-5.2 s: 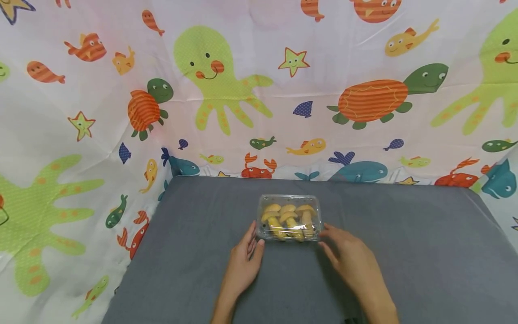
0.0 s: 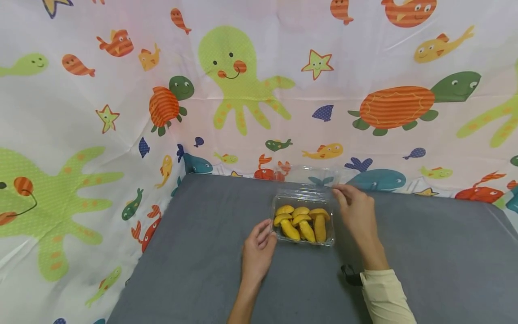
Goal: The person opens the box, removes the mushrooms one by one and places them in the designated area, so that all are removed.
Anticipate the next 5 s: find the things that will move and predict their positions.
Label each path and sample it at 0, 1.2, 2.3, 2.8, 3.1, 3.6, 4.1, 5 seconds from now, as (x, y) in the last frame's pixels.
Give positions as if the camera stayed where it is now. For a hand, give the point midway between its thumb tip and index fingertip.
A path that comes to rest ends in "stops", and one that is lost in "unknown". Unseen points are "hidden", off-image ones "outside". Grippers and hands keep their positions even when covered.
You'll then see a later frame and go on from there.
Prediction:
clear plastic clamshell box: (303, 219) (306, 221) (307, 227) stops
right hand: (335, 188) (336, 194) (337, 204) (336, 207) (335, 206) (341, 202) (326, 219) (327, 219)

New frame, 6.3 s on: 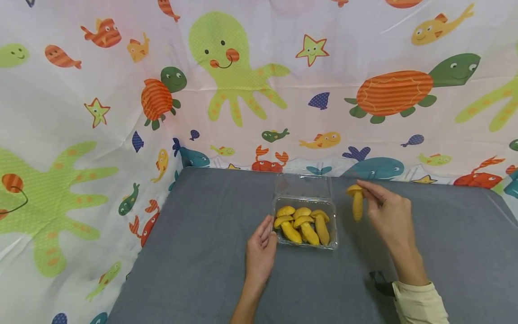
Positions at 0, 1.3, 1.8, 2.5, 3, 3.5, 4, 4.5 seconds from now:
brownish-yellow mushroom: (357, 202) (348, 207) stops
right hand: (362, 186) (349, 194) (347, 194) (347, 192) (333, 191) (319, 204) (306, 217) (302, 220)

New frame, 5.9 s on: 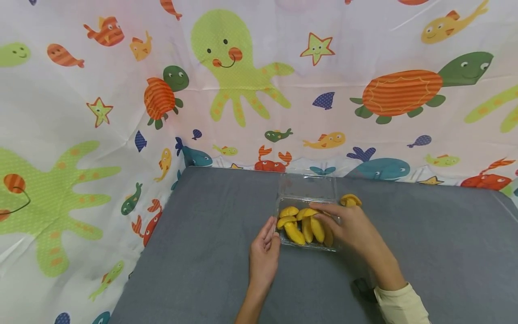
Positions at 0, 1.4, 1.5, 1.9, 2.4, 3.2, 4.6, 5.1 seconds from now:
yellow mushroom: (316, 227) (354, 207) (358, 206) (372, 206) (379, 209) (380, 212) stops
right hand: (314, 211) (358, 189) (362, 188) (376, 188) (383, 191) (382, 195) (379, 195) (370, 192)

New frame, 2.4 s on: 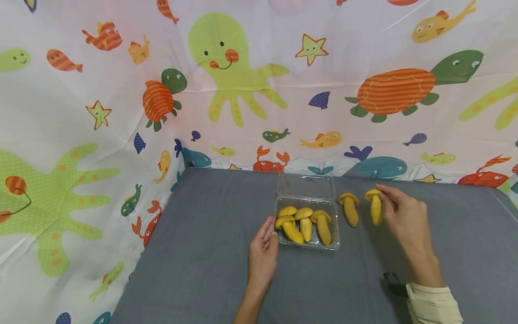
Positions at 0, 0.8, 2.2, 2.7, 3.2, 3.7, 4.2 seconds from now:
right hand: (379, 189) (379, 193) (376, 193) (367, 191) (352, 186) (329, 190) (303, 205)

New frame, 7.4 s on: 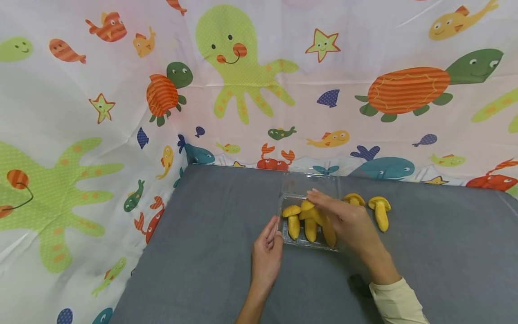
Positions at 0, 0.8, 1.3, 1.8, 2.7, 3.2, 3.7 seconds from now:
yellow mushroom: (314, 214) (350, 205) (373, 204) (395, 205) (409, 211) (408, 215) (407, 217)
right hand: (315, 204) (351, 192) (376, 190) (398, 190) (414, 196) (411, 199) (407, 201)

